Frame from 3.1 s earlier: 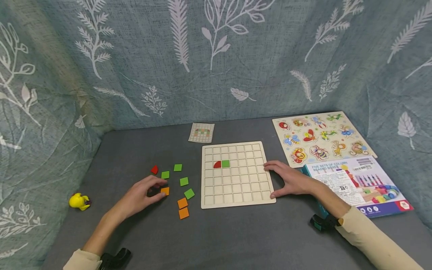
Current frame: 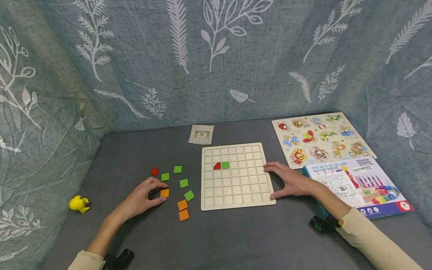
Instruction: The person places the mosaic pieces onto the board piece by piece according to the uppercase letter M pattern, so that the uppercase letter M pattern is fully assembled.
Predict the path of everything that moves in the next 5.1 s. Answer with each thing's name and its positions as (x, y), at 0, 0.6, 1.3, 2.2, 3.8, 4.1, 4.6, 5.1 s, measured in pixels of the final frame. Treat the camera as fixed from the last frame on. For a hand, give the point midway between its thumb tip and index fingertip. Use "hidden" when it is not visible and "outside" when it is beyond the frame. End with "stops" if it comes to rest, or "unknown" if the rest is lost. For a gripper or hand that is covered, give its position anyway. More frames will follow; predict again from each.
orange square tile: (165, 194) (165, 193) (166, 192) (167, 191) (172, 186) (172, 186) (175, 185) (177, 184)
left hand: (161, 192) (162, 192) (163, 192) (163, 190) (168, 186) (169, 186) (172, 185) (174, 183)

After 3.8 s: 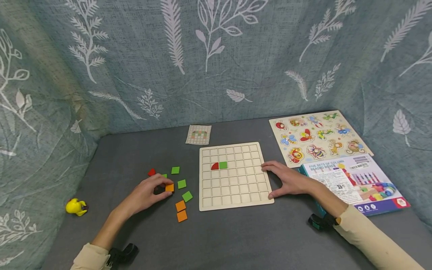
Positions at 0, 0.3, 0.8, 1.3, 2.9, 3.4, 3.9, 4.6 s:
orange square tile: (169, 187) (170, 187) (173, 186) (175, 185) (184, 181) (185, 181) (187, 179) (192, 177)
left hand: (166, 187) (167, 187) (170, 186) (172, 184) (180, 181) (181, 181) (183, 179) (188, 176)

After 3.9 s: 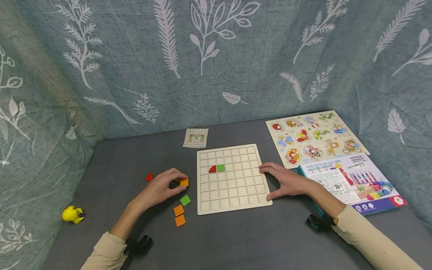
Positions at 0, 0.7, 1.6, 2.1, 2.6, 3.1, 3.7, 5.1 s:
orange square tile: (184, 182) (190, 180) (196, 178) (203, 176) (209, 177) (217, 176) (223, 175) (230, 166)
left hand: (180, 182) (186, 179) (192, 177) (198, 176) (204, 177) (212, 176) (218, 175) (225, 166)

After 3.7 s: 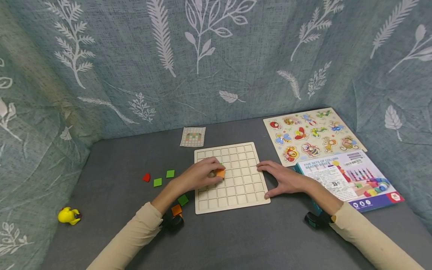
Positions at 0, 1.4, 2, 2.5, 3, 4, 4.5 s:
orange square tile: (221, 174) (228, 165) stops
left hand: (216, 174) (222, 165) (222, 165) (222, 164) (220, 164) (204, 163) (195, 164)

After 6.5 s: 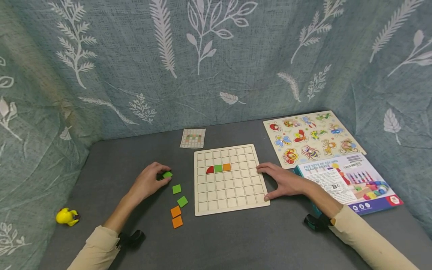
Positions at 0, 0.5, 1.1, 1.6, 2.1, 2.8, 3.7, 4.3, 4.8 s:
green square tile: (167, 175) (167, 175) (167, 176) (169, 175) (170, 174) (170, 174) (172, 172) (177, 169) (179, 167)
left hand: (164, 173) (160, 175) (160, 176) (162, 175) (163, 174) (163, 174) (165, 172) (171, 169) (172, 167)

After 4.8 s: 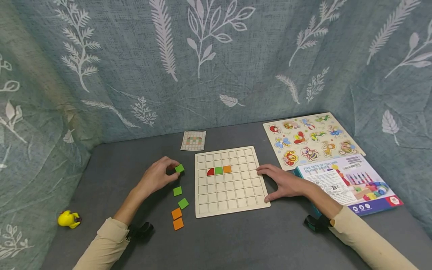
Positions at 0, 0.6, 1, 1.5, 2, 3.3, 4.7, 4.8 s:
green square tile: (180, 169) (182, 167) (188, 166) (192, 165) (197, 166) (206, 166) (221, 166) (222, 166)
left hand: (172, 169) (174, 168) (180, 166) (186, 166) (190, 167) (198, 166) (212, 166) (213, 166)

